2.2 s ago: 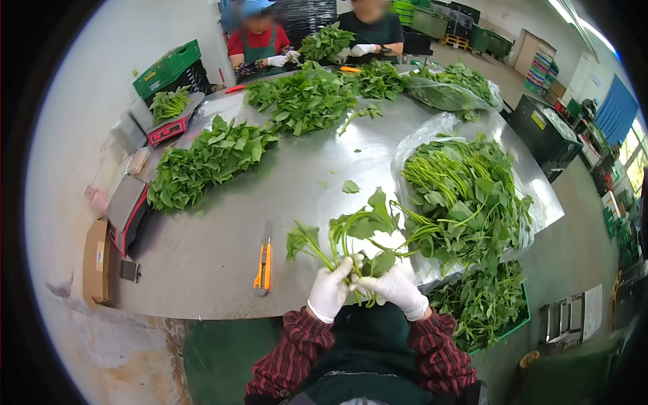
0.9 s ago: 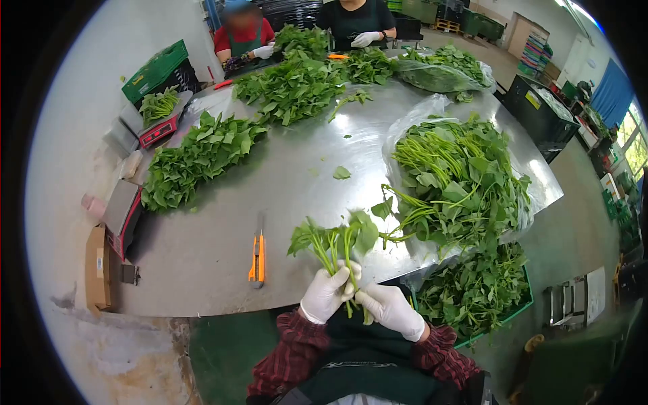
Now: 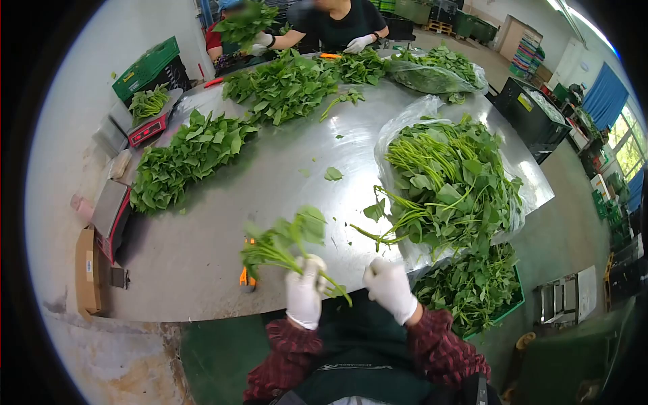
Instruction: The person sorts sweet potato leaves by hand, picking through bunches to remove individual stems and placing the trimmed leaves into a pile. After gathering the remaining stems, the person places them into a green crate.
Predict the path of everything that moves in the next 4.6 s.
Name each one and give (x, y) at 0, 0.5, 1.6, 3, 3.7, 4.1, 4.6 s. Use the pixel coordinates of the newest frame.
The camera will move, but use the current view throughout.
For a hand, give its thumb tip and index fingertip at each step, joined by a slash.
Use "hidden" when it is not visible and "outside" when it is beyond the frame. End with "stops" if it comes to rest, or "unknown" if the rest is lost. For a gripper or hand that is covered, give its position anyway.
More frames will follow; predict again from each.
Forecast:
small bunch of trimmed sweet potato stems: (283, 253) (258, 260) (263, 259) (283, 262) (300, 261) stops
leafy sweet potato sprig: (393, 206) (388, 178) (315, 195) (276, 245) (334, 232) (337, 231) (330, 230)
left hand: (312, 260)/(319, 269) (280, 261)/(287, 260) (305, 262)/(309, 256) (333, 273)/(334, 273) (342, 279)/(348, 277) (340, 276)/(349, 275) (344, 282)/(347, 277)
right hand: (367, 273)/(370, 276) (382, 176)/(384, 174) (339, 249)/(345, 253) (351, 277)/(354, 285) (348, 291)/(352, 298) (358, 285)/(361, 289) (476, 262)/(479, 259)

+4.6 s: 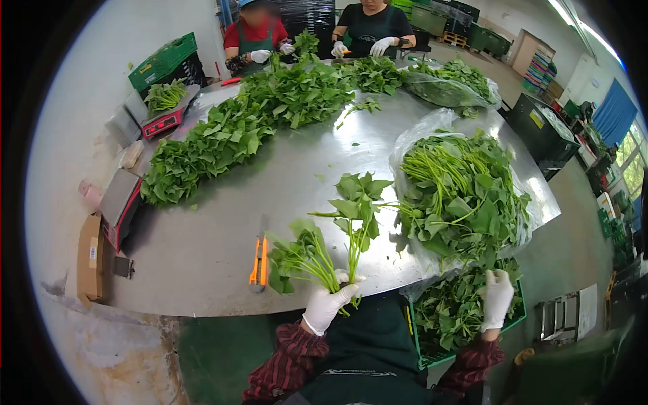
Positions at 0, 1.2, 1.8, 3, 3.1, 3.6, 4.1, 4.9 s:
small bunch of trimmed sweet potato stems: (314, 263) (300, 265) (327, 273) (261, 263) (252, 266) (251, 263) (277, 174) (456, 149)
leafy sweet potato sprig: (356, 233) (318, 225) (332, 236) hidden hidden hidden hidden hidden
leafy sweet potato sprig: (359, 192) (359, 192) (359, 192) (355, 192) (360, 196) (467, 264) hidden hidden
left hand: (357, 286)/(360, 282) (323, 268)/(332, 273) (345, 282)/(358, 299) (281, 264)/(288, 266) (266, 263)/(273, 262) (264, 258)/(272, 256) (307, 191)/(311, 193) (454, 177)/(440, 172)
right hand: (483, 273)/(486, 271) (458, 276)/(449, 280) (398, 284)/(399, 288) (343, 214)/(343, 209) (348, 220)/(347, 217) (476, 292)/(478, 291) (422, 271)/(417, 274) (415, 245)/(402, 242)

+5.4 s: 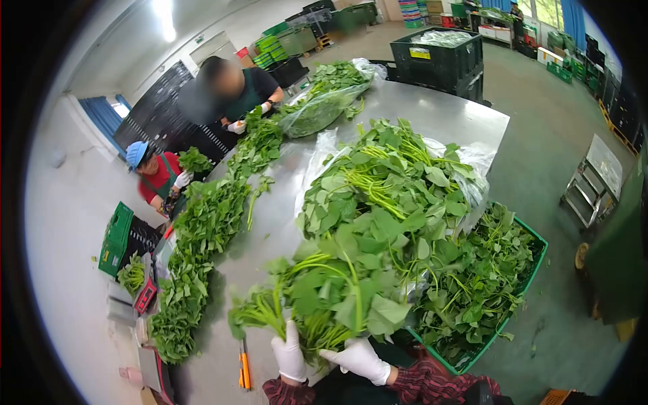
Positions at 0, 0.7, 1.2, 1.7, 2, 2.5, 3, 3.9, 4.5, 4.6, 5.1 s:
small bunch of trimmed sweet potato stems: (261, 314) (226, 382) (232, 387) (234, 353) (255, 353) (247, 362) (250, 362) (262, 357) (272, 354) stops
large bundle of sweet potato vines: (339, 294) (263, 312) stops
leafy sweet potato sprig: hidden hidden (250, 292) (232, 332) (251, 338) hidden hidden hidden hidden hidden hidden
left hand: (289, 320)/(295, 316) (241, 376)/(249, 371) (252, 385)/(256, 381) (250, 355)/(258, 352) (275, 362)/(285, 355) (262, 363)/(274, 354) (266, 368)/(280, 358) (278, 367)/(291, 359) (290, 365)/(302, 364) (295, 365)/(304, 365) (298, 365)/(306, 363)
right hand: (322, 349)/(335, 355) (327, 321)/(340, 323) (292, 332)/(295, 336) (290, 376)/(291, 374) (288, 368)/(302, 376) (364, 321)/(371, 326) (341, 352)/(347, 345) (307, 396)/(326, 397) (292, 353)/(301, 355) (295, 353)/(303, 355) (303, 374)/(300, 368)

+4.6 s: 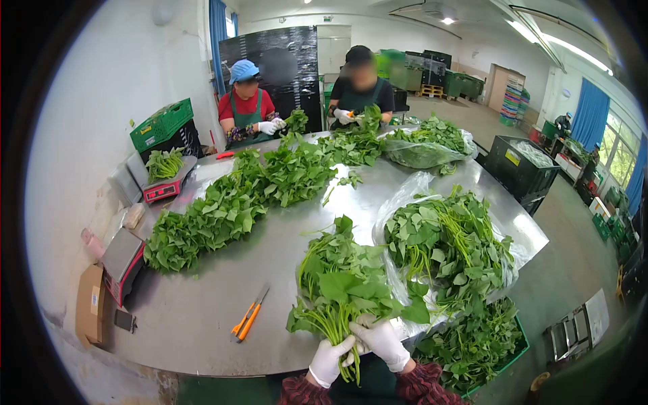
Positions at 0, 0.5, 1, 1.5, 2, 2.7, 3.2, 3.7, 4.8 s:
small bunch of trimmed sweet potato stems: (332, 316) (337, 319) (303, 318) (286, 329) (279, 324) (294, 327) (285, 321) (247, 332) (233, 333)
leafy sweet potato sprig: hidden hidden hidden (333, 280) (358, 257) (309, 306) (296, 302) hidden hidden
leafy sweet potato sprig: hidden hidden hidden hidden hidden hidden hidden (326, 285) (325, 254)
left hand: (349, 336)/(356, 339) (353, 337)/(359, 338) (328, 330)/(329, 330) (309, 335)/(320, 331) (305, 334)/(310, 329) (314, 339)/(325, 338) (298, 337)/(310, 330) (269, 337)/(272, 339) (257, 338)/(261, 337)
right hand: (354, 325)/(356, 331) (360, 346)/(360, 339) (404, 343)/(402, 346) (351, 336)/(352, 336) (359, 309)/(350, 317) (331, 374)/(327, 364) (323, 385)/(335, 388) (328, 317)/(342, 316) (324, 287)/(323, 286)

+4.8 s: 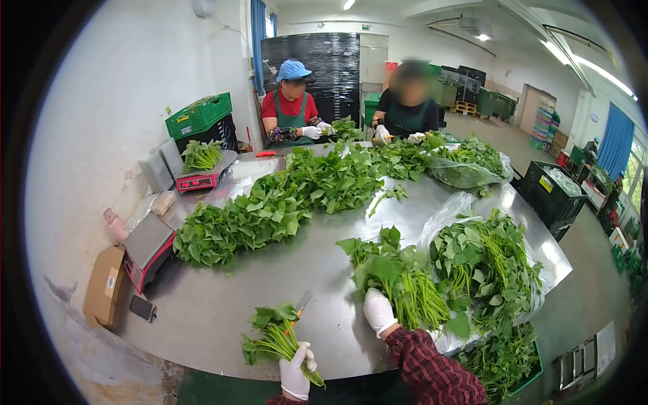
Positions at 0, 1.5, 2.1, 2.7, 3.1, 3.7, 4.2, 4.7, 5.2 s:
small bunch of trimmed sweet potato stems: (276, 339) (327, 328) (343, 333) (319, 323) (339, 334) (349, 335) (366, 338) (376, 337) (368, 336)
leafy sweet potato sprig: (373, 265) (376, 301) (445, 288) (408, 289) (376, 314) (365, 313) (391, 325) (399, 321) (394, 320)
left hand: (302, 346)/(306, 345) (359, 335)/(359, 334) (376, 353)/(371, 348) (341, 330)/(347, 328) (368, 345)/(372, 341) (371, 344)/(377, 347) (394, 360)/(394, 355) (399, 364)/(402, 362) (396, 364)/(393, 359)
right hand: (368, 299)/(367, 298) (380, 358)/(387, 352) (428, 329)/(420, 335) (403, 343)/(405, 348) (376, 373)/(387, 370) (454, 332)/(454, 345) (406, 351)/(406, 349) (420, 355)/(423, 349) (427, 350)/(428, 354)

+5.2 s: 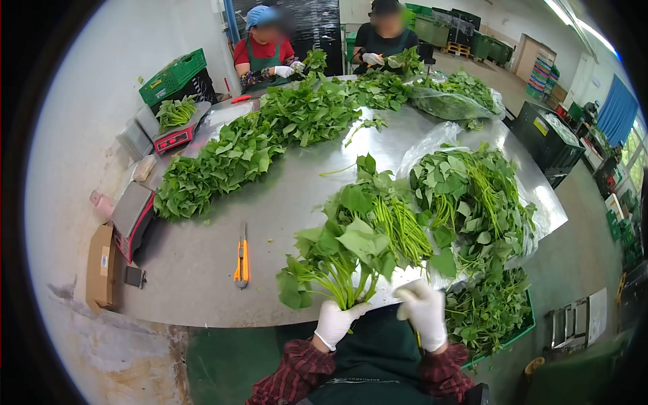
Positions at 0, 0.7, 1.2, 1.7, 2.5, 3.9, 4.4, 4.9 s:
small bunch of trimmed sweet potato stems: (336, 271) (335, 273) (311, 259) (329, 265) (357, 282) (263, 264) (260, 268) (261, 276)
leafy sweet potato sprig: hidden hidden hidden hidden hidden (372, 226) (341, 226) (324, 234)
left hand: (368, 305)/(366, 299) (366, 306)/(368, 304) (341, 292)/(342, 288) (351, 307)/(352, 301) (365, 323)/(360, 317) (279, 274)/(282, 277) (281, 279)/(283, 283) (293, 293)/(293, 285)
right hand: (401, 289)/(403, 295) (367, 293)/(365, 298) (361, 279)/(361, 270) (358, 277)/(357, 267) (387, 303)/(393, 304) (381, 257)/(391, 259) (360, 270)/(363, 270) (345, 265)/(364, 269)

